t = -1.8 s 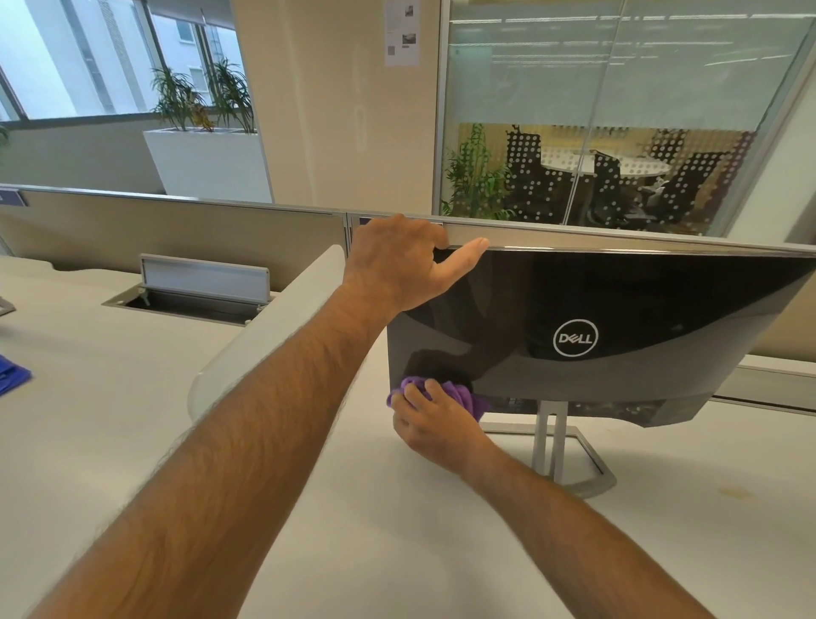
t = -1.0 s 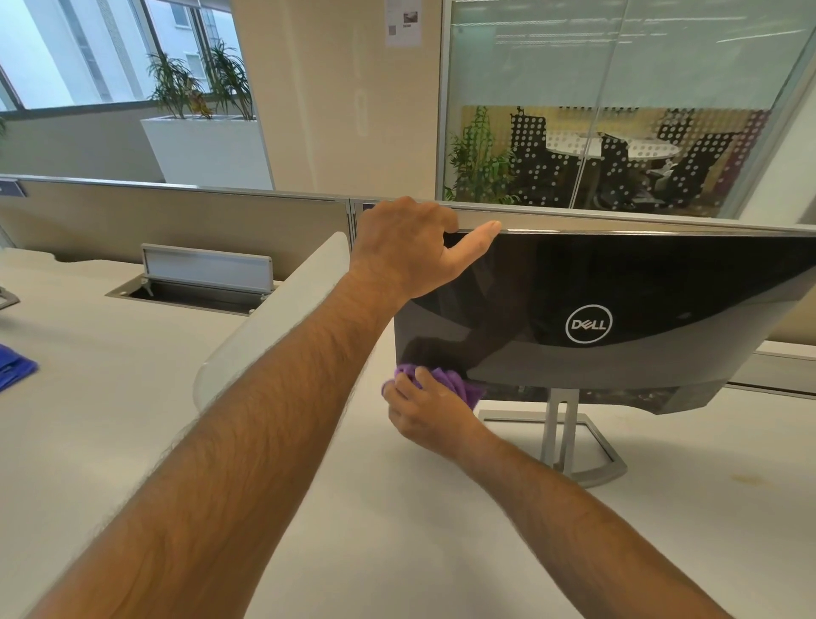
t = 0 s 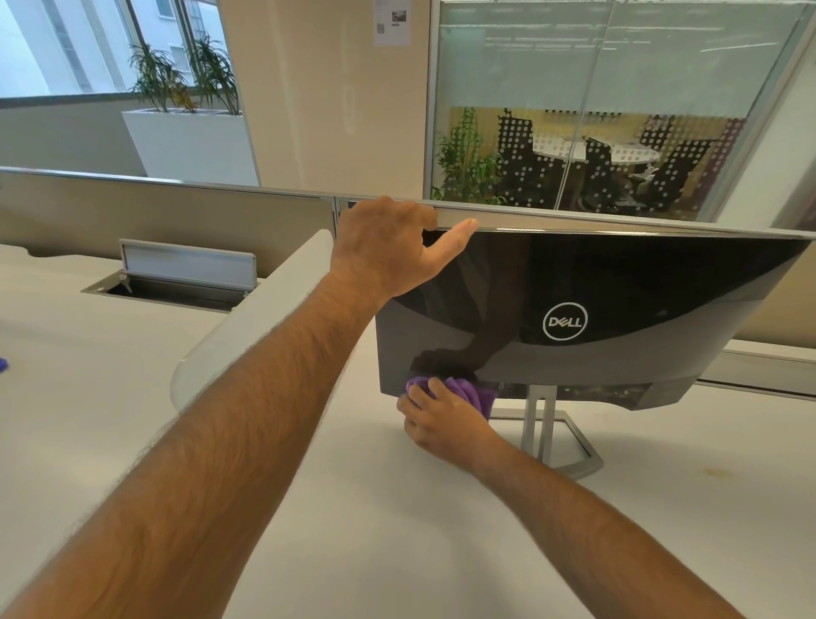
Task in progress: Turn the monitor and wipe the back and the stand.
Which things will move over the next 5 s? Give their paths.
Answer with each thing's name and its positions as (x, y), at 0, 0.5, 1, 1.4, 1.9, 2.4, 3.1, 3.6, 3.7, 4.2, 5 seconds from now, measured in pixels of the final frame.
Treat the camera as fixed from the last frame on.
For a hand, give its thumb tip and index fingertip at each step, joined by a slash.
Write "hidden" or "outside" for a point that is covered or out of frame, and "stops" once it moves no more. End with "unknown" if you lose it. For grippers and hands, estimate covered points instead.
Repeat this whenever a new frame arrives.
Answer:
purple cloth: (463, 393) (485, 418) (555, 354) (640, 409) (630, 423) (639, 405) (666, 406) (655, 464) (642, 462) (652, 406) (644, 405)
left hand: (471, 219)/(425, 241) (474, 217)/(425, 239) (473, 222)/(431, 235) (471, 226)/(437, 222) stops
right hand: (446, 438)/(421, 412) (461, 460)/(436, 434) (543, 376)/(571, 334) (664, 390)/(669, 387) (657, 396)/(656, 399) (659, 387)/(679, 383) (693, 385)/(696, 383) (657, 435)/(665, 427) (635, 443)/(656, 416) (634, 456)/(625, 415) (620, 456)/(608, 417)

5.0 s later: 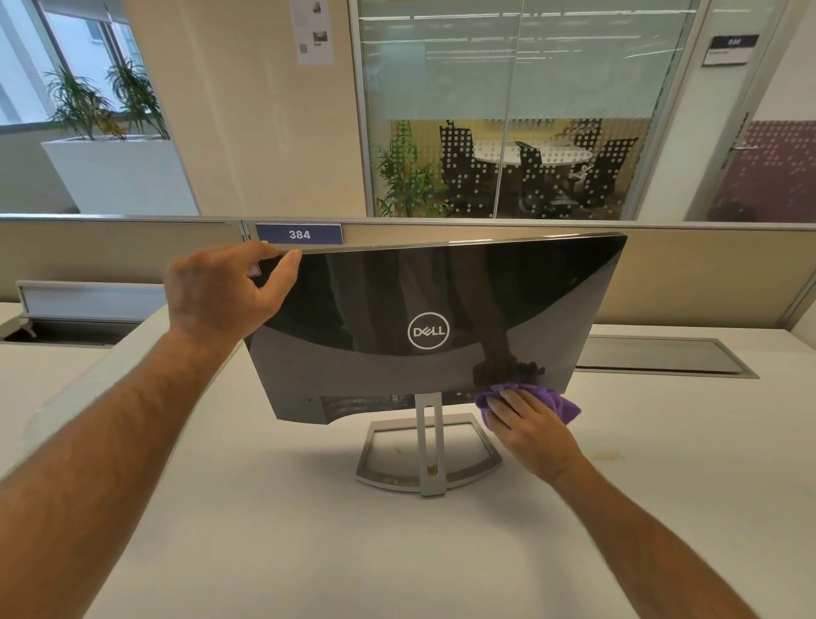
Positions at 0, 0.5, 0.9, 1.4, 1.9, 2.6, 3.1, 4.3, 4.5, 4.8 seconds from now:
purple cloth: (532, 401) (519, 402) (490, 426) (467, 421) (467, 443) (419, 476) (350, 415) (355, 412) stops
right hand: (514, 452)/(500, 416) (498, 443)/(487, 408) (487, 438)/(502, 403) (475, 400)/(495, 390) (470, 423)/(485, 402) (414, 461)/(434, 448) (340, 456)/(327, 425) (359, 463)/(334, 431) (373, 457)/(347, 418) (387, 475)/(372, 415)

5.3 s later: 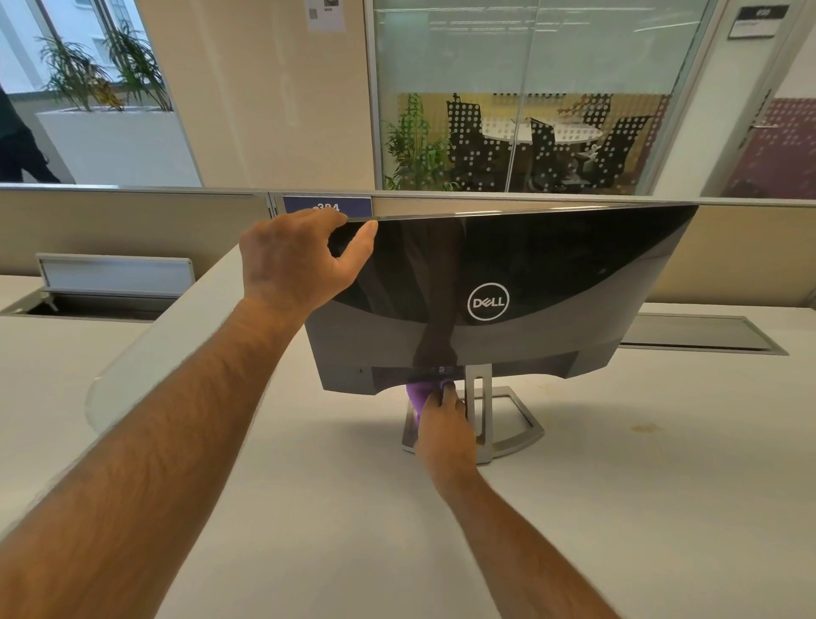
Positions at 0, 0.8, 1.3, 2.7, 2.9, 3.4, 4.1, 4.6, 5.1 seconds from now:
purple cloth: (421, 397) (403, 430) (426, 437) (479, 469) (479, 386) (482, 472) (521, 430) (506, 464) (506, 469)
right hand: (417, 420)/(436, 382) (417, 478)/(404, 421) (439, 468)/(435, 434) (493, 510)/(472, 455) (484, 431)/(483, 379) (500, 522)/(473, 476) (522, 453)/(521, 417) (515, 489)/(504, 453) (510, 482)/(504, 446)

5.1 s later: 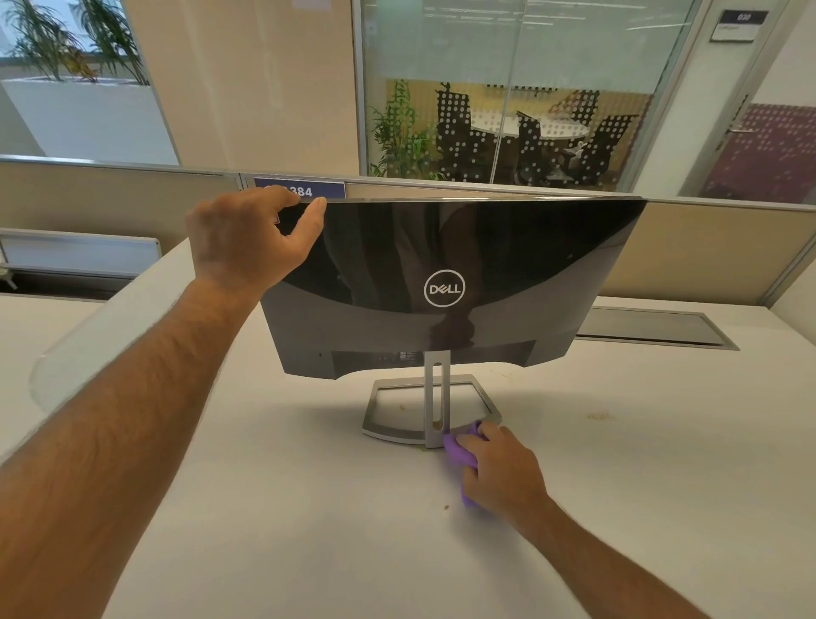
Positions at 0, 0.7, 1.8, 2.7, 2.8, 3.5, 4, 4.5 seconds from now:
purple cloth: (460, 453) (438, 463) (429, 469) (452, 502) (448, 482) (433, 442) (431, 462) (442, 465)
right hand: (463, 465)/(460, 431) (433, 456)/(438, 422) (430, 421)/(434, 407) (447, 456)/(445, 446) (448, 442)/(448, 421) (436, 428)/(449, 394) (435, 430)/(445, 409) (447, 501)/(449, 458)

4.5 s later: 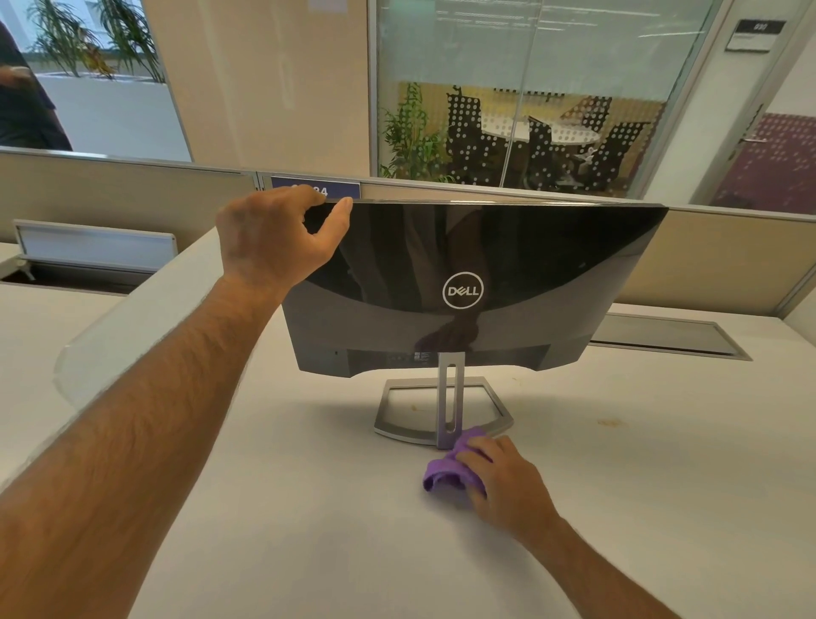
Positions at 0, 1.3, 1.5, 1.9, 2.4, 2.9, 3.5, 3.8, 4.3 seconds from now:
purple cloth: (454, 466) (447, 497) (448, 488) (456, 516) (455, 365) (443, 424) (362, 437) (373, 455) (500, 407)
right hand: (459, 501)/(461, 459) (432, 456)/(449, 415) (428, 449)/(439, 432) (443, 478)/(448, 483) (455, 387)/(470, 352) (457, 454)/(452, 412) (387, 449)/(368, 413) (396, 461)/(393, 438) (505, 418)/(511, 389)

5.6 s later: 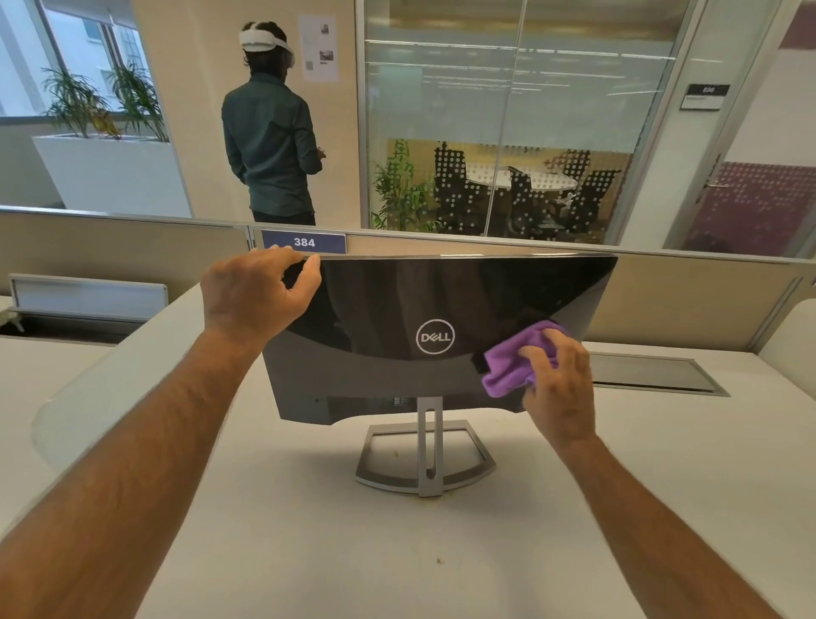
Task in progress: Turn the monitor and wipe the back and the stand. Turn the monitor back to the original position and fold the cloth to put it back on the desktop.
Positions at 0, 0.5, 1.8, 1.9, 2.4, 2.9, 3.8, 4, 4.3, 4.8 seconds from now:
black Dell monitor: (435, 337) (435, 337) (435, 336) (436, 335) (419, 339) (412, 347) (412, 367) (404, 368) (438, 377) (467, 352)
purple cloth: (516, 360) (533, 503) (525, 551) stops
left hand: (315, 260)/(297, 252) (318, 260)/(297, 252) (308, 262)/(291, 245) (311, 257)/(296, 241) (332, 281)/(312, 277) (371, 273)/(355, 280) (400, 245)/(471, 245) (395, 249)/(461, 241) (401, 259)/(452, 240) (430, 259)/(436, 251)
right hand: (527, 382)/(533, 351) (547, 499)/(529, 474) (561, 255)/(561, 244) (558, 252)/(558, 243) (530, 240)/(532, 250) (405, 246)/(468, 249) (329, 291)/(431, 276) (353, 304)/(414, 288) (440, 327)/(437, 309) (559, 311)/(556, 301)

